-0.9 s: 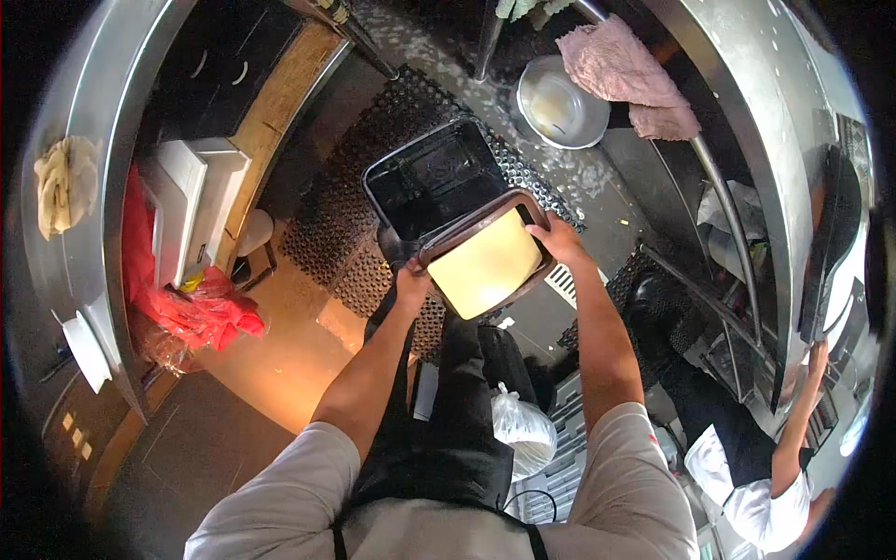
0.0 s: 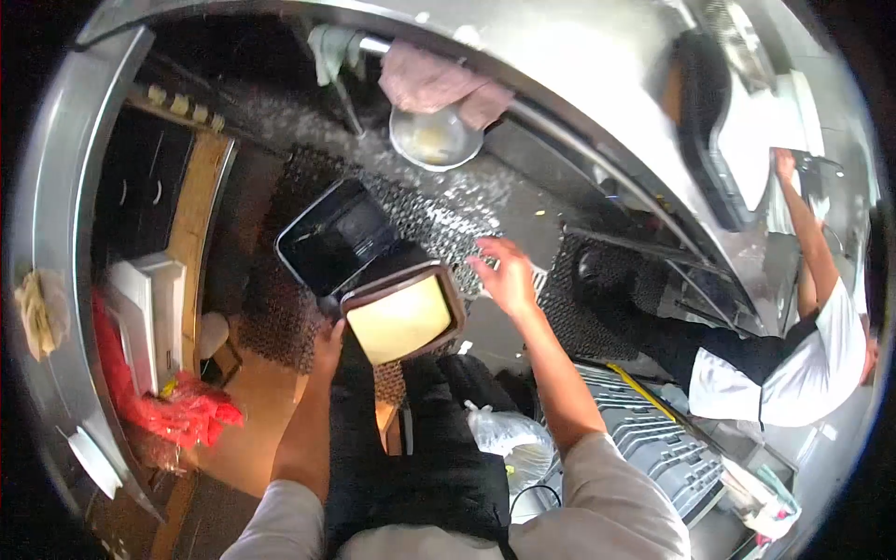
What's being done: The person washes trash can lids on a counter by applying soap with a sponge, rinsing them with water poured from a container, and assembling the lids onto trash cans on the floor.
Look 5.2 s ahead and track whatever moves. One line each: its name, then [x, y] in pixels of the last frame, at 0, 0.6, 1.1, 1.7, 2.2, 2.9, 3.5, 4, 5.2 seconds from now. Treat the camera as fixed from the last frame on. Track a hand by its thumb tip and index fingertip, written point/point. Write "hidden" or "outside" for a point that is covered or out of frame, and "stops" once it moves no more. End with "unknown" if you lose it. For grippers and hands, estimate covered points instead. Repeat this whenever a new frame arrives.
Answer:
black swing lid with white flap: [725, 129] [711, 84] [712, 86] [507, 268] [331, 237] [340, 238] [336, 245] [337, 251] [330, 253]
black trash can: [336, 238] [336, 238] [336, 238] [336, 238] [336, 238] [336, 238] [336, 238] [336, 238] [322, 262]
left hand: [344, 324]/[340, 313] [314, 327]/[309, 319] [314, 335]/[309, 330] [327, 371]/[333, 323] [297, 279]/[292, 279] [295, 267]/[287, 273] [292, 269]/[281, 273] [288, 274]/[286, 273] [280, 255]/[265, 257]
right hand: [479, 267]/[488, 242] [716, 157]/[733, 136] [716, 131]/[730, 129] [327, 355]/[348, 348] [261, 269]/[275, 259] [351, 175]/[363, 171] [344, 184]/[354, 177] [343, 202]/[353, 188] [353, 215]/[362, 208]

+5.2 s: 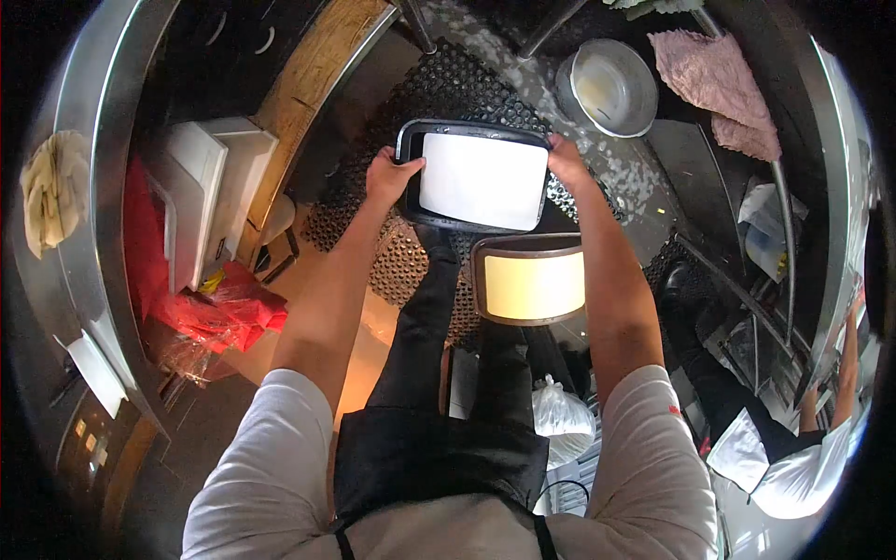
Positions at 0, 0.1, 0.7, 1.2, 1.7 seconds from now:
brown swing lid with yellow flap: [532, 280] [532, 280] [532, 280] [543, 279] [568, 292]
dark brown trash can: [532, 235] [532, 235] [532, 235] [542, 232] [570, 286]
black swing lid with white flap: [476, 176] [474, 177] [464, 161] [555, 124] [599, 173]
black trash can: [476, 188] [474, 188] [472, 174] [557, 142] [609, 188]
left hand: [424, 162]/[396, 157] [424, 163]/[402, 155] [395, 150]/[374, 147] [496, 275]/[480, 267] [502, 264]/[483, 249]
right hand: [531, 149]/[538, 145] [531, 150]/[536, 144] [524, 137]/[539, 123] [619, 158]/[624, 151] [650, 207]/[656, 195]

